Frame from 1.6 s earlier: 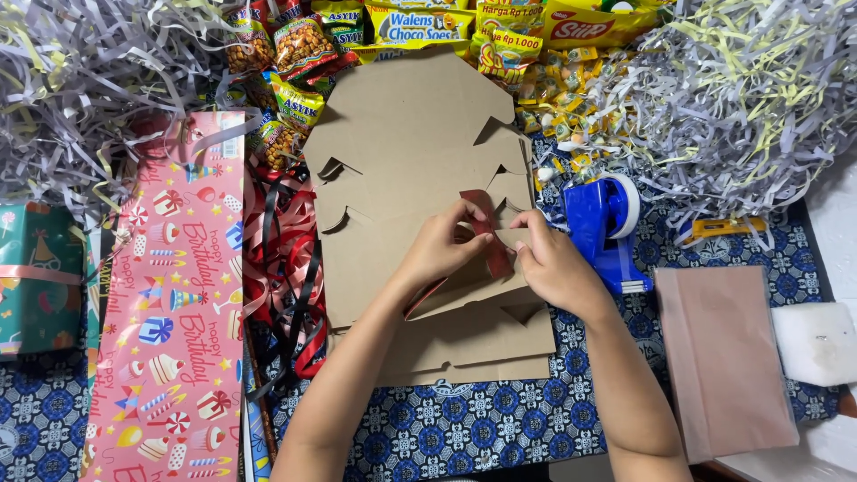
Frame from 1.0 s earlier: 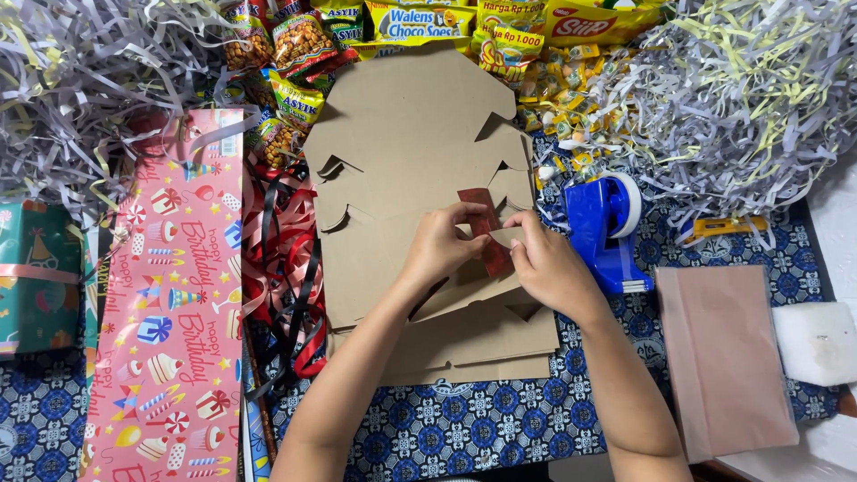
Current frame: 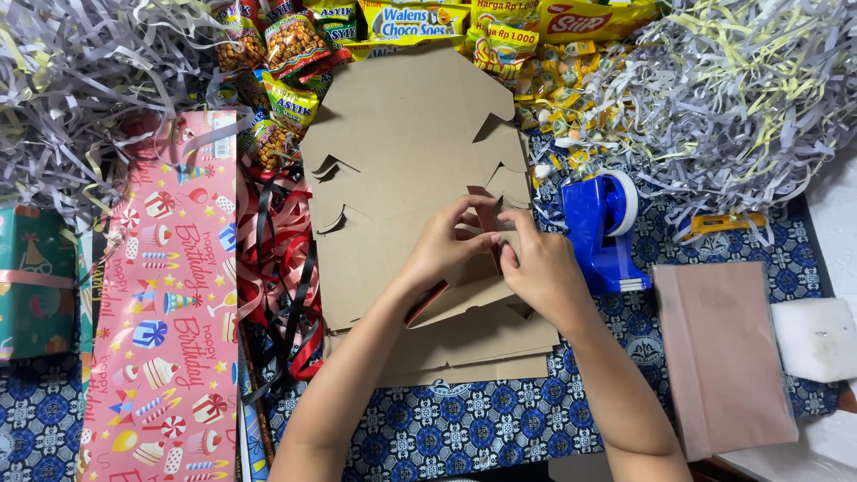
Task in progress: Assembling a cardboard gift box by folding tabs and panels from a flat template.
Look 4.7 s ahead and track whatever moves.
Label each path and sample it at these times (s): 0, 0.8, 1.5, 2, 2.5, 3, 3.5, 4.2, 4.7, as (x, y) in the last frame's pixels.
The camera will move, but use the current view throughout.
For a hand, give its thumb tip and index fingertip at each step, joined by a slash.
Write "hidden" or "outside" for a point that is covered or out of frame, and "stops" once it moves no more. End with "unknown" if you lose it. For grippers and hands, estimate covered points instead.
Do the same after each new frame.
left hand: (500, 234)/(495, 198) (464, 243)/(465, 215) (394, 221)/(379, 195) (371, 245)/(328, 217) (340, 231)/(360, 199) (392, 232)/(387, 190) (399, 231)/(382, 201) (412, 258)/(400, 218) (396, 269)/(394, 235)
right hand: (511, 250)/(504, 223) (507, 254)/(496, 239) (487, 235)/(472, 232) (483, 259)/(473, 228) (484, 261)/(472, 232) (482, 261)/(475, 234) (475, 258)/(470, 230) (472, 248)/(463, 226) (410, 238)/(392, 222)

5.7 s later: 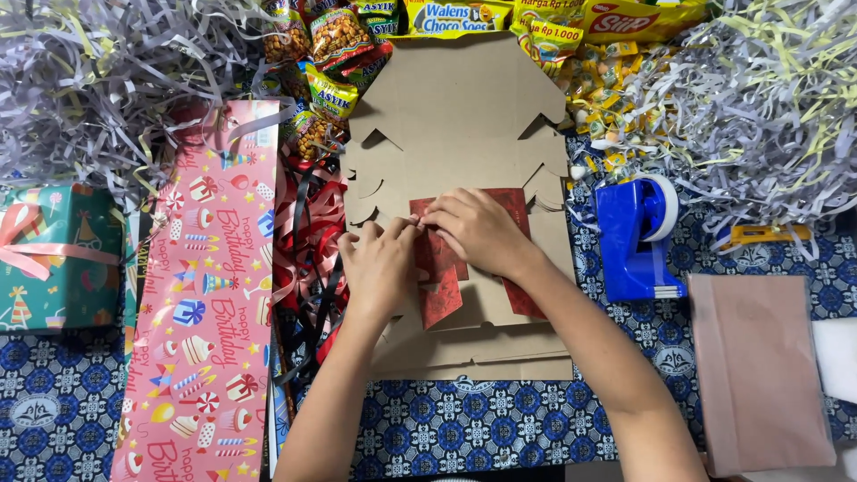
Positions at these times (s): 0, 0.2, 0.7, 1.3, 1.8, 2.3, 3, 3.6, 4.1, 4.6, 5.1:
left hand: (415, 277)/(415, 235) (417, 275)/(418, 236) (419, 247)/(415, 229) (431, 252)/(433, 235) (441, 243)/(467, 231) (471, 229)/(474, 230) (516, 223)/(520, 219) (542, 231)/(529, 206) (544, 218)/(533, 207) (547, 219)/(539, 209) (550, 220)/(539, 209)
right hand: (439, 233)/(432, 222) (437, 239)/(435, 233) (441, 240)/(436, 235) (561, 280)/(512, 265) (520, 266)/(520, 245) (524, 268)/(528, 247) (522, 283)/(536, 244) (555, 255)/(561, 232) (548, 261)/(562, 234) (545, 260)/(559, 235) (569, 251)/(576, 227)

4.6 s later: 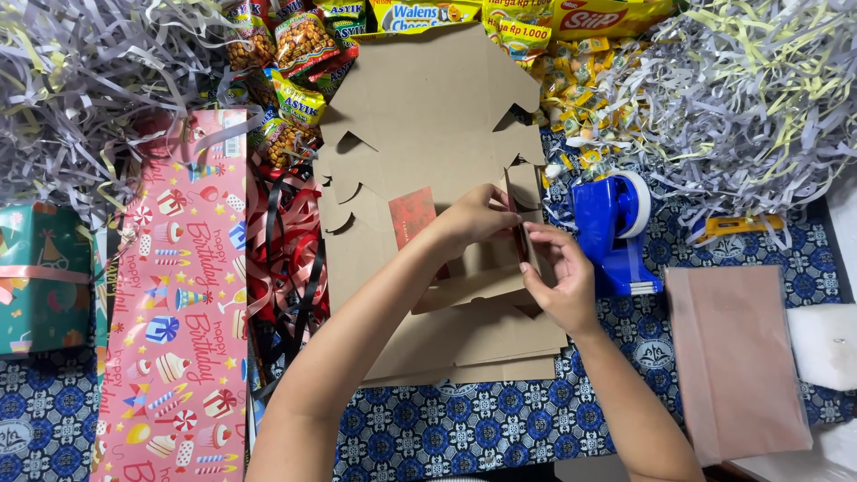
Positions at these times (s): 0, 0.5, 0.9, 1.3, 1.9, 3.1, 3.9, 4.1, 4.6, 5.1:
left hand: (520, 220)/(513, 210) (523, 221)/(513, 210) (509, 222)/(503, 204) (504, 222)/(503, 207) (504, 218)/(502, 208) (535, 209)/(539, 173) (533, 221)/(526, 222) (529, 222)/(528, 221) (516, 219)/(526, 206) (529, 218)/(526, 201)
right hand: (518, 262)/(530, 236) (541, 252)/(546, 229) (541, 257)/(544, 234) (539, 258)/(539, 240) (539, 259)/(533, 243) (550, 243)/(540, 223) (553, 245)/(550, 219) (546, 240)/(541, 212) (546, 229)/(547, 207) (550, 229)/(550, 209)

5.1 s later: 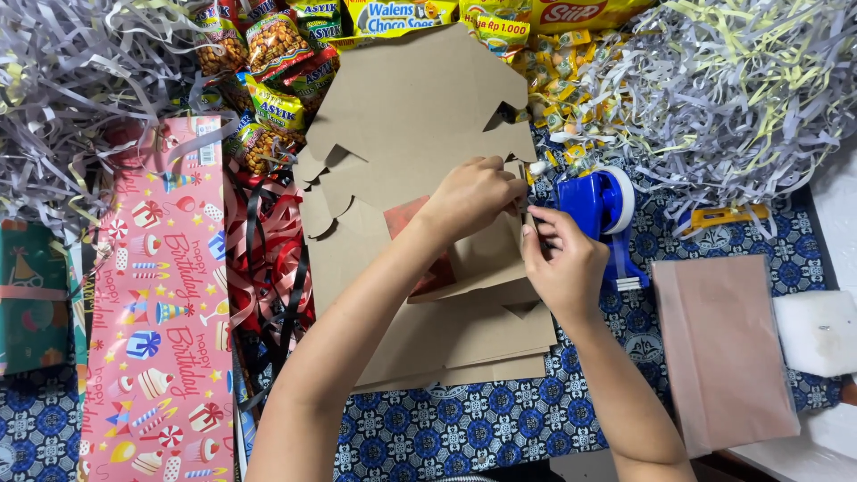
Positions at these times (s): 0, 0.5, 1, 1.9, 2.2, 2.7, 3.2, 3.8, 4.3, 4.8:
brown cardboard box template with red flaps: (424, 173) (422, 183) (421, 183) (417, 194) stops
left hand: (513, 216)/(510, 200) (510, 221)/(507, 207) (506, 202)/(511, 193) (506, 199)/(510, 185) (502, 198)/(509, 192) (503, 200)/(510, 192) (484, 208)/(474, 207) (487, 204)/(483, 205) (494, 204)/(486, 200) (508, 203)/(505, 190)
right hand: (533, 229)/(532, 209) (528, 229)/(522, 221) (538, 227)/(531, 213) (543, 228)/(529, 204) (545, 229)/(534, 215) (535, 225)/(522, 210) (519, 242)/(508, 234) (512, 233)/(505, 224) (521, 223)/(523, 216) (551, 222)/(548, 217)

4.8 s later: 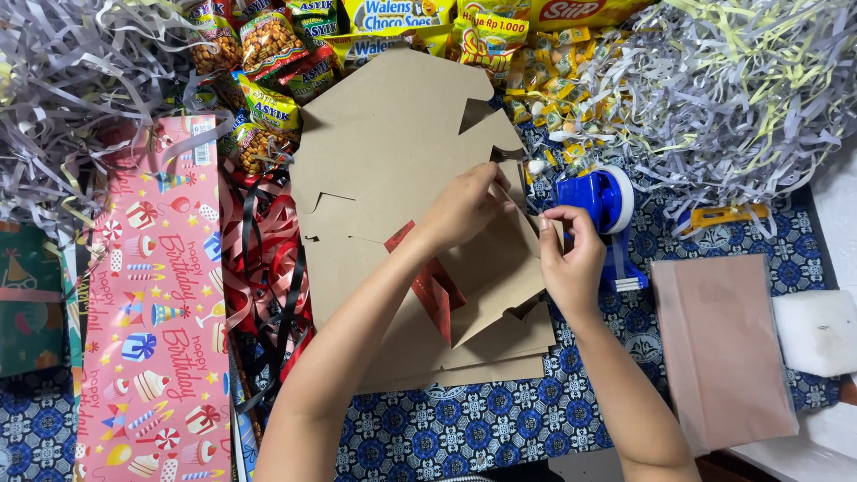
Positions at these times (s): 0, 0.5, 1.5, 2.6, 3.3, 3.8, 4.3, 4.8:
brown cardboard box template with red flaps: (419, 194) (407, 197) (412, 197) (404, 197) (399, 194) (407, 197) stops
left hand: (506, 203)/(503, 190) (500, 180)/(495, 164) (504, 214)/(505, 208) (473, 216)/(491, 205) (477, 211)/(477, 219) (486, 229)/(479, 222) (504, 217)/(494, 215) (493, 221)/(487, 217)
right hand: (550, 222)/(547, 218) (572, 239)/(565, 239) (515, 232)/(524, 201) (520, 237)/(522, 228) (492, 224)/(496, 212) (514, 211)/(517, 218) (505, 197)/(514, 205) (516, 260)/(509, 245)

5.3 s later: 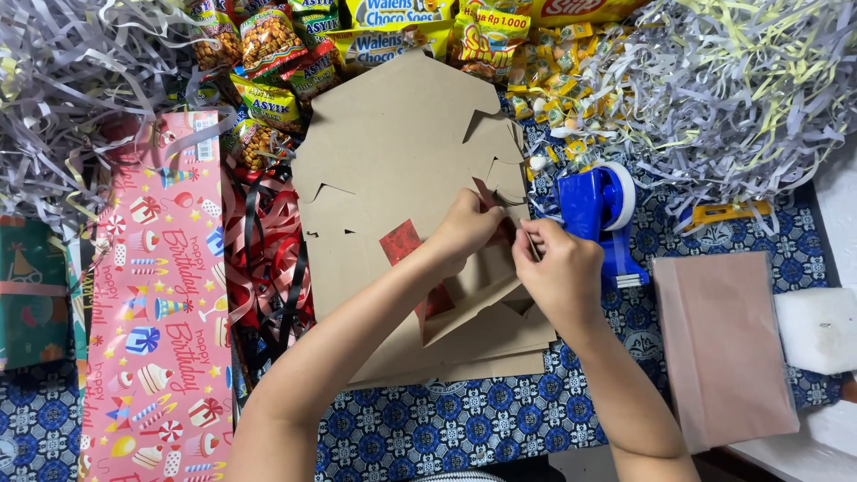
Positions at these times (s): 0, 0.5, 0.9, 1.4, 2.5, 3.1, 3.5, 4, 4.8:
left hand: (504, 208)/(497, 212) (508, 216)/(519, 174) (511, 222)/(503, 210) (507, 225)/(503, 209) (426, 172)/(439, 138) (412, 238)/(404, 236) (410, 240)/(401, 233) (422, 266)/(406, 234) (412, 267)/(400, 240)
right hand: (527, 234)/(526, 228) (531, 232)/(531, 223) (534, 231)/(528, 227) (528, 236)/(515, 220) (507, 245)/(517, 211) (413, 306)/(408, 281) (432, 302)/(416, 293) stops

